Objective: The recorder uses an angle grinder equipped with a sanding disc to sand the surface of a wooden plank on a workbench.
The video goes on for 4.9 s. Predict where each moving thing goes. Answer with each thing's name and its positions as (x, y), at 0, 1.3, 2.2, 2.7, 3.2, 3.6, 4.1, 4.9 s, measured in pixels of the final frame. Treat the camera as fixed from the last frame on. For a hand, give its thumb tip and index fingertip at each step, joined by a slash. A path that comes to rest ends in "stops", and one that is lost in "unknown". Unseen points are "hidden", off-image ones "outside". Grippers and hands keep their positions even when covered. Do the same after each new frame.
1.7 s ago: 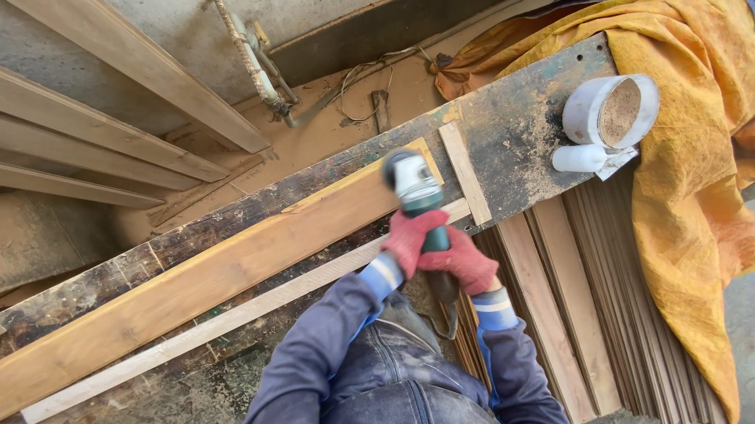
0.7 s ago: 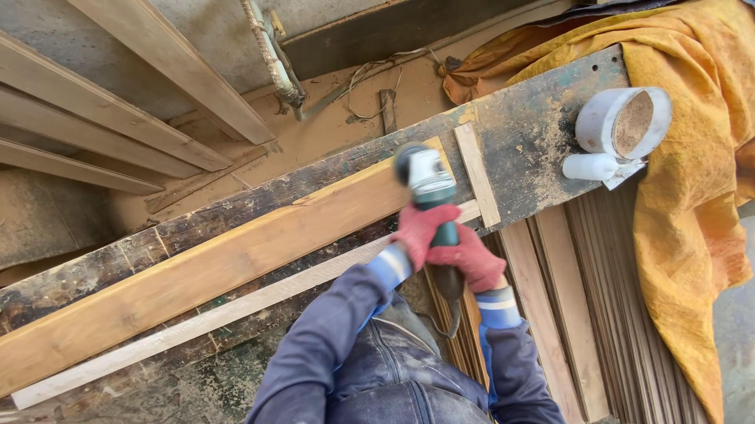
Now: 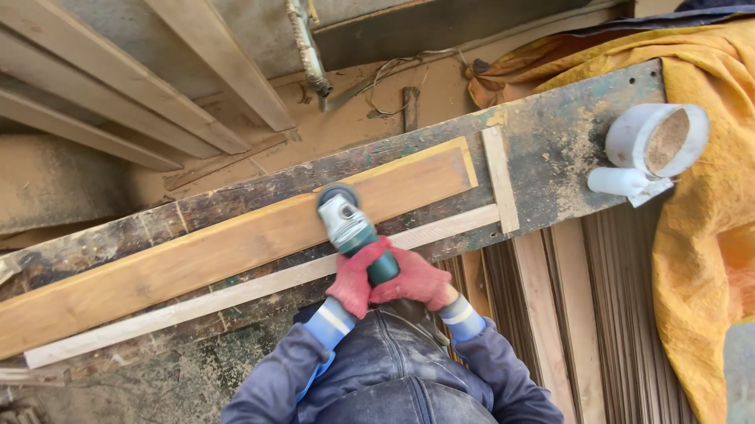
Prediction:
teal and silver angle grinder: (361, 244) (445, 218) (464, 211) (457, 208) (422, 219) (353, 241) (446, 211) (341, 237)
left hand: (388, 239)/(381, 235) (477, 228)/(455, 214) (494, 218)/(473, 203) (487, 214)/(467, 199) (455, 232)/(435, 217) (376, 238)/(371, 234) (470, 224)/(454, 206) (362, 230)/(351, 230)
right hand: (368, 300)/(373, 260) (431, 272)/(443, 246) (442, 261)/(454, 238) (438, 262)/(449, 237) (404, 282)/(414, 251) (356, 298)/(361, 259) (428, 259)/(439, 242) (341, 295)/(349, 260)

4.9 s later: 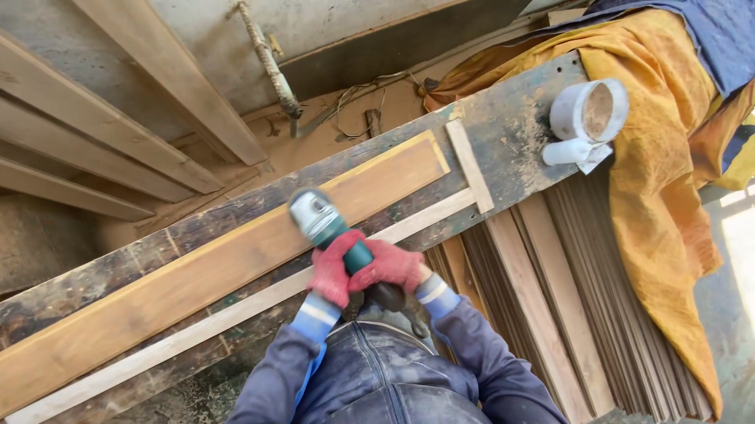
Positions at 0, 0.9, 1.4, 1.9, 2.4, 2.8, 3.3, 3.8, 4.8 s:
teal and silver angle grinder: (336, 237) (457, 174) (416, 185) (428, 211) (455, 178) (418, 201) (438, 201) (412, 207) (403, 208)
left hand: (355, 226)/(344, 231) (481, 175)/(462, 169) (446, 181)/(422, 182) (459, 217)/(437, 207) (475, 179)/(456, 173) (445, 196)/(429, 192) (468, 203)/(442, 194) (440, 204)/(421, 199) (424, 201)/(413, 201)
right hand: (346, 289)/(346, 258) (444, 219)/(450, 203) (411, 233)/(414, 210) (418, 265)/(422, 237) (439, 221)/(446, 205) (419, 254)/(419, 229) (434, 244)/(438, 223) (414, 259)/(413, 232) (405, 257)/(403, 232)

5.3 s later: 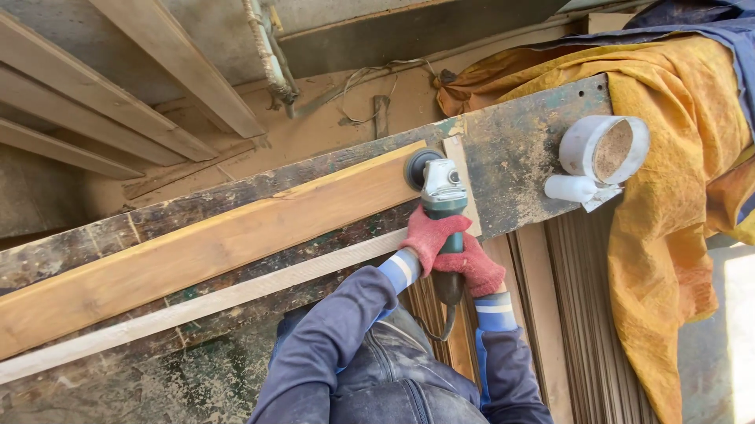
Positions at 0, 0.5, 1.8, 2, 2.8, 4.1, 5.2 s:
teal and silver angle grinder: (445, 212) (420, 218) (424, 200) (392, 218) (119, 334) (224, 299) (96, 344)
left hand: (468, 222)/(448, 204) (449, 228)/(429, 212) (447, 206)/(427, 193) (412, 222)/(395, 210) (137, 319)/(138, 319) (238, 302)/(235, 283) (119, 337)/(122, 324)
right hand: (423, 261)/(435, 236) (400, 275)/(409, 250) (415, 248)/(424, 228) (380, 268)/(390, 246) (131, 392)/(146, 342) (217, 352)/(233, 324) (91, 412)/(111, 364)

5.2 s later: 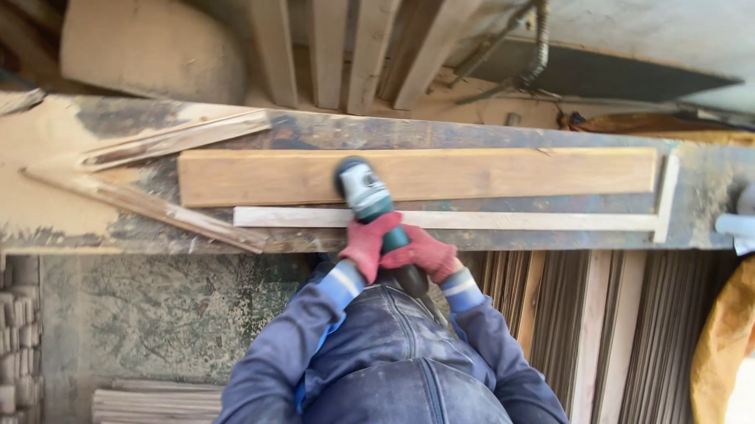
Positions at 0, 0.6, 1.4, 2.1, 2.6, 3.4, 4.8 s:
teal and silver angle grinder: (377, 214) (546, 197) (304, 205) (420, 189) (590, 200) (329, 205) (569, 209)
left hand: (405, 214)/(384, 209) (567, 198)/(548, 200) (329, 198)/(316, 197) (446, 193)/(423, 188) (609, 199)/(588, 190) (354, 204)/(341, 199) (588, 217)/(566, 204)
right hand: (377, 266)/(378, 237) (533, 227)/(529, 222) (308, 255)/(310, 229) (409, 232)/(415, 215) (571, 230)/(571, 225) (317, 256)/(327, 233) (556, 241)/(556, 233)

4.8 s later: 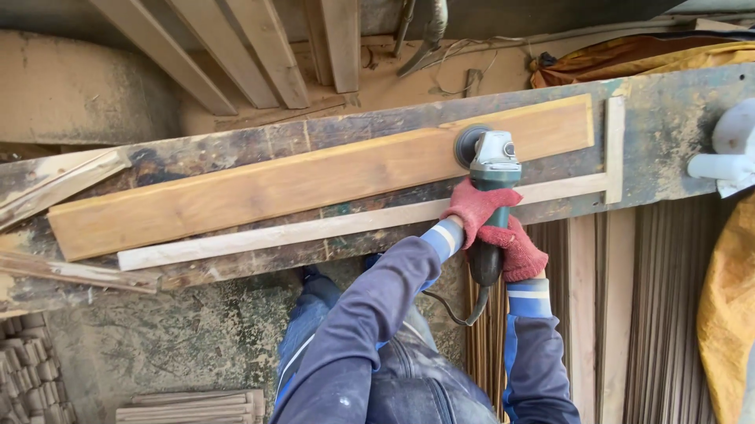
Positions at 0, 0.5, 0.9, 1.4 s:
teal and silver angle grinder: (493, 188) (394, 217) (283, 231) (147, 263)
left hand: (513, 196)/(494, 181) (415, 222)/(399, 210) (310, 223)/(298, 217) (154, 261)/(166, 251)
right hand: (479, 228)/(485, 216) (381, 271)/(390, 253) (281, 288)/(293, 263) (166, 308)/(172, 285)

